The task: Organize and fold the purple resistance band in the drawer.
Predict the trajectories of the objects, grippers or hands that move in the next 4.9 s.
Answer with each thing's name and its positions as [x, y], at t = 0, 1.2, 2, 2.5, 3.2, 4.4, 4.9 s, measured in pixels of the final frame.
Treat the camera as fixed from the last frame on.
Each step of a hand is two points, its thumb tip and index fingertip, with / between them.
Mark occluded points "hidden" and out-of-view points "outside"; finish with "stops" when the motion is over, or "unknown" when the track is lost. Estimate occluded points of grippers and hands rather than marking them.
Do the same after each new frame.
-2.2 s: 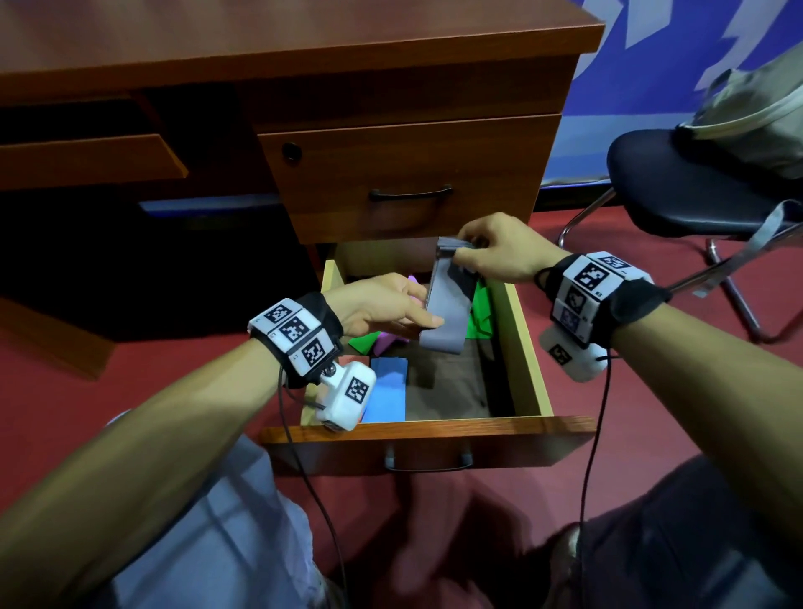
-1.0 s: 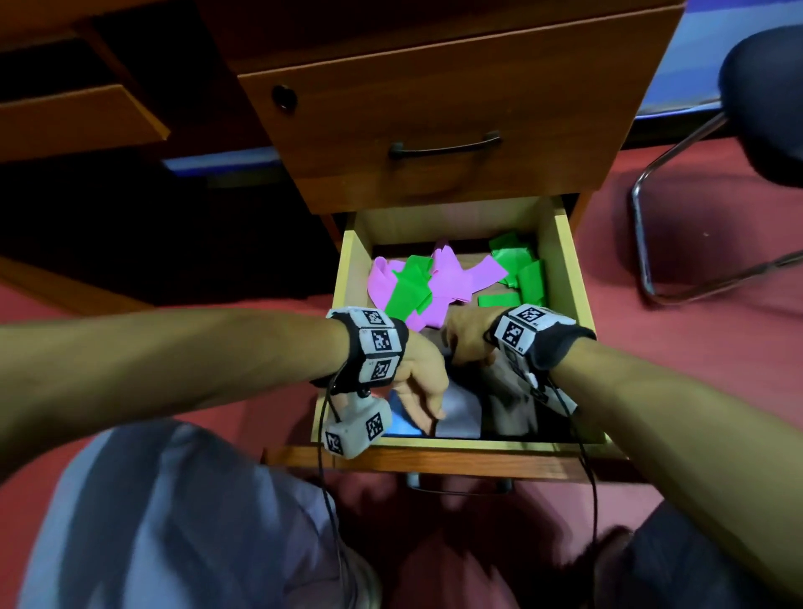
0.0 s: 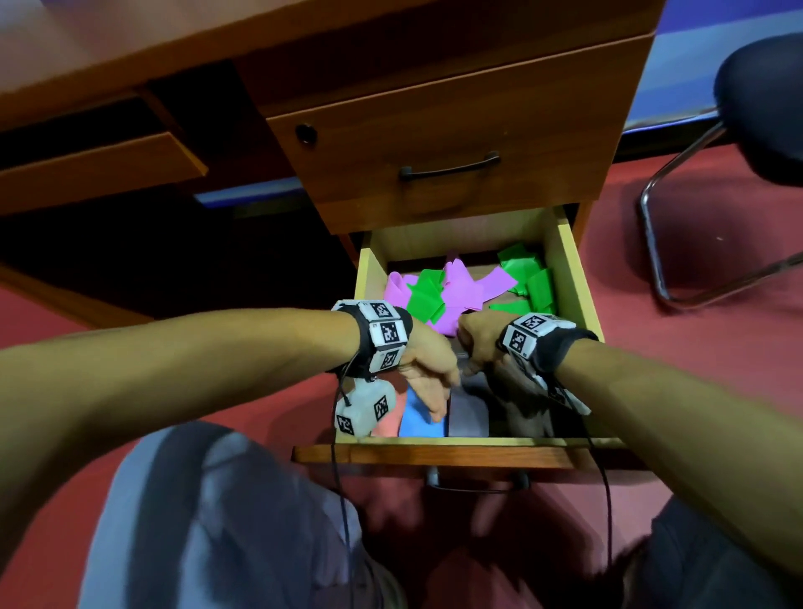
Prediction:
purple resistance bands: [457, 290] [447, 263] [454, 251] [427, 278] [392, 279] [405, 274] [403, 276]
left hand: [452, 387]/[439, 405] [432, 250]/[415, 218] [446, 183]/[445, 182] [371, 144]/[384, 145] [361, 200]/[370, 199] [376, 200]/[386, 198] [373, 199]/[383, 196]
right hand: [467, 373]/[478, 355] [447, 198]/[455, 180] [473, 179]/[482, 152] [478, 237]/[471, 238] [459, 336]/[443, 302] [468, 320]/[481, 313] [468, 304]/[487, 311]

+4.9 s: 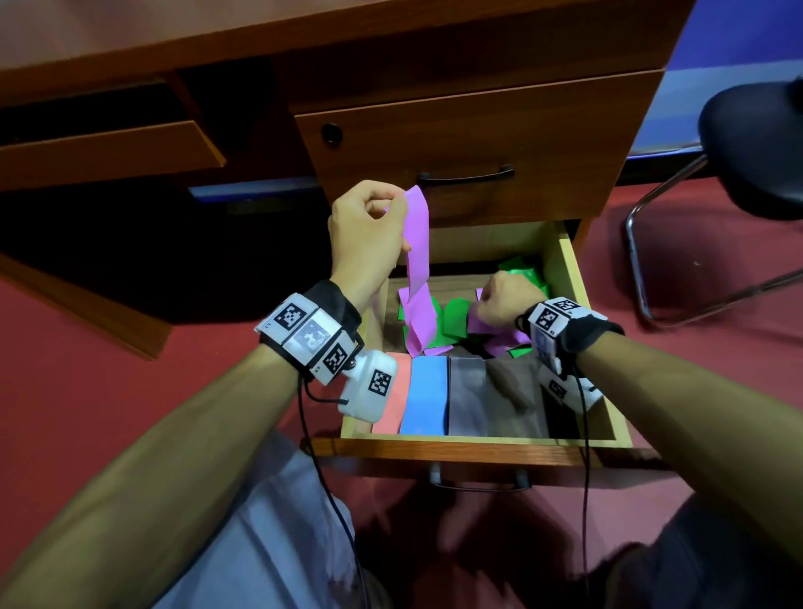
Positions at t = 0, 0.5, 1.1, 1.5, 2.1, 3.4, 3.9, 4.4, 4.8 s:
purple resistance bands: [419, 276] [417, 281] [438, 298] [445, 297] [449, 298] [482, 330] [481, 329] [481, 327] [476, 319]
left hand: [396, 200]/[406, 198] [392, 207]/[403, 207] [416, 231]/[430, 230] [424, 232]/[437, 229] [425, 236]/[438, 234] [463, 279]/[464, 281] [469, 275]/[468, 278] [468, 272]/[468, 273] [474, 259]/[464, 266]
right hand: [473, 309]/[491, 317] [485, 240]/[499, 258] [514, 274]/[503, 277] [515, 371]/[504, 357] [480, 369]/[502, 363] [490, 300]/[494, 300] [485, 296]/[487, 293] [478, 293]/[486, 291] [491, 288]/[474, 282]

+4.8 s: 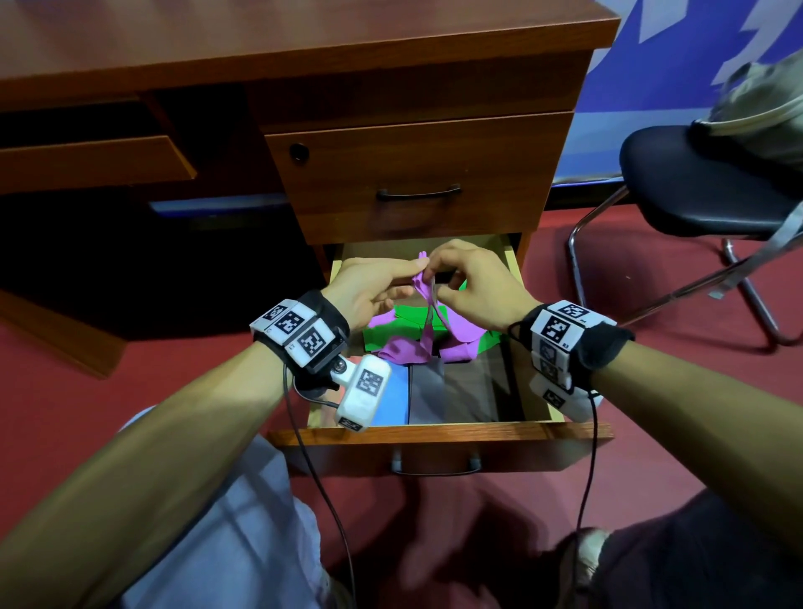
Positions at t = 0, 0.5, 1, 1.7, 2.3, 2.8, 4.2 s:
purple resistance bands: [429, 318] [418, 279] [361, 252] [380, 273] [431, 286] [417, 300] [429, 307]
left hand: [426, 264]/[418, 271] [383, 229]/[388, 226] [350, 210]/[352, 208] [367, 246]/[371, 229] [400, 274]/[404, 265] [409, 275]/[413, 266] [426, 281]/[423, 270]
right hand: [442, 290]/[427, 285] [456, 276]/[444, 278] [444, 349]/[459, 350] [459, 279]/[462, 276] [448, 268]/[433, 258] [421, 281]/[430, 274] [442, 260]/[447, 273]

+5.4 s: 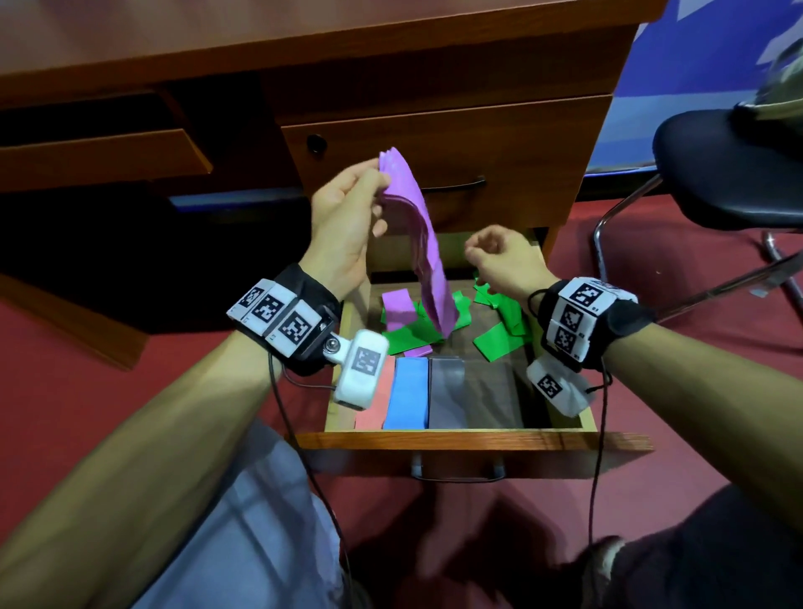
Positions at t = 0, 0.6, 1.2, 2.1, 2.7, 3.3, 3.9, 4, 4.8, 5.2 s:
purple resistance bands: [423, 241] [370, 241] [372, 248] [370, 253] [369, 254] [369, 254] [387, 264] [387, 266] [389, 257] [401, 271]
green resistance bands: [420, 328] [420, 328] [420, 328] [420, 328] [420, 328] [446, 293] [445, 305] [444, 305] [446, 306] [465, 282]
left hand: [384, 187]/[391, 172] [348, 205]/[343, 190] [356, 214]/[351, 203] [354, 220]/[350, 209] [356, 222]/[351, 210] [356, 224]/[351, 211] [361, 226]/[359, 214] [361, 224]/[359, 213] [367, 209]/[363, 195] [369, 208]/[364, 196]
right hand: [471, 249]/[467, 248] [435, 345]/[419, 355] [440, 356]/[424, 366] [431, 345]/[416, 350] [431, 350]/[407, 356] [422, 326]/[411, 316] [487, 298]/[486, 294] [487, 292]/[490, 290] [467, 281]/[463, 278] [477, 233]/[469, 234]

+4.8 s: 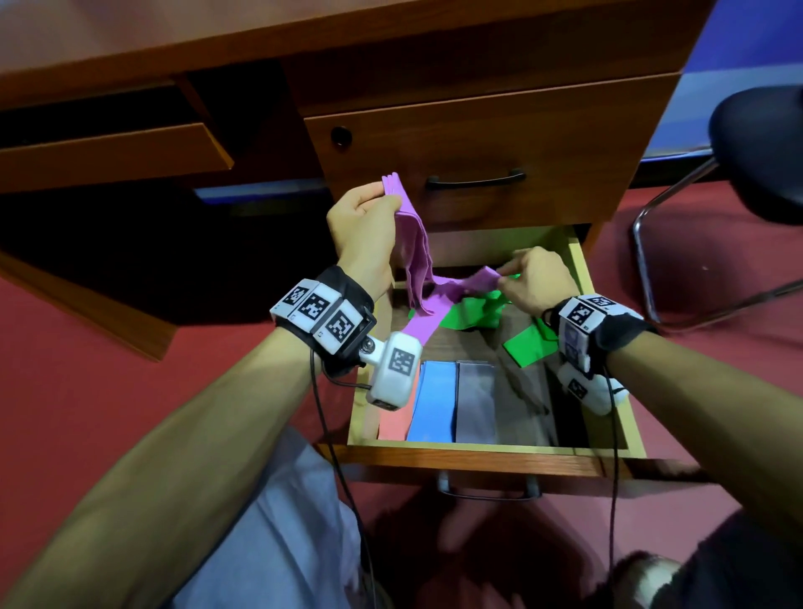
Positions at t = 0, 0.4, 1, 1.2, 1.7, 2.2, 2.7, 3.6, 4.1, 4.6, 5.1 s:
purple resistance bands: [417, 257] [428, 272] [430, 271] [432, 271] [469, 287] [473, 293] [473, 296] [473, 304] [475, 283] [511, 210] [525, 210]
green resistance bands: [478, 311] [501, 289] [527, 346] stops
left hand: [393, 207]/[389, 192] [396, 205]/[391, 193] [407, 211]/[402, 196] [411, 213]/[408, 198] [464, 249]/[466, 244] [470, 260]/[469, 256] [471, 262]/[470, 256] [463, 253]/[468, 254] [495, 237]/[490, 214] [531, 253]/[511, 229] [519, 285]/[517, 266]
right hand: [498, 281]/[494, 278] [513, 231]/[504, 233] [545, 262]/[557, 266] [544, 233]/[547, 240] [492, 244]/[489, 245] [489, 258]/[496, 257] [489, 257]/[495, 260] [473, 235]/[497, 253] [492, 198]/[488, 225] [584, 68]/[583, 83] [589, 127]/[588, 136]

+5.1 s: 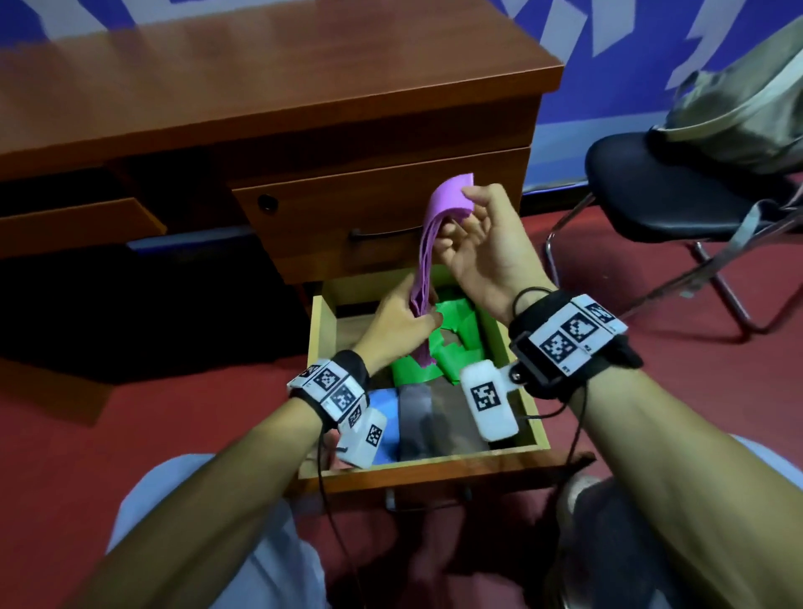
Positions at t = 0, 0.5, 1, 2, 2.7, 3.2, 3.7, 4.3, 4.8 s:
purple resistance bands: [427, 257] [446, 240] [430, 287] [415, 372] [409, 378] [409, 382] [400, 374] [402, 377] [409, 380]
left hand: [436, 317]/[431, 301] [429, 337]/[404, 324] [335, 345]/[346, 341] [396, 349]/[397, 337] [402, 340]/[400, 332] [406, 348]/[413, 338] [391, 337]/[406, 323] [382, 346]/[389, 336] [403, 349]/[403, 338]
right hand: [458, 197]/[457, 205] [514, 182]/[518, 201] [538, 216]/[540, 230] [417, 335]/[427, 348] [408, 345]/[418, 357] [419, 352]/[408, 356] [399, 347]/[408, 353] [419, 335]/[423, 348] [406, 351]/[413, 356]

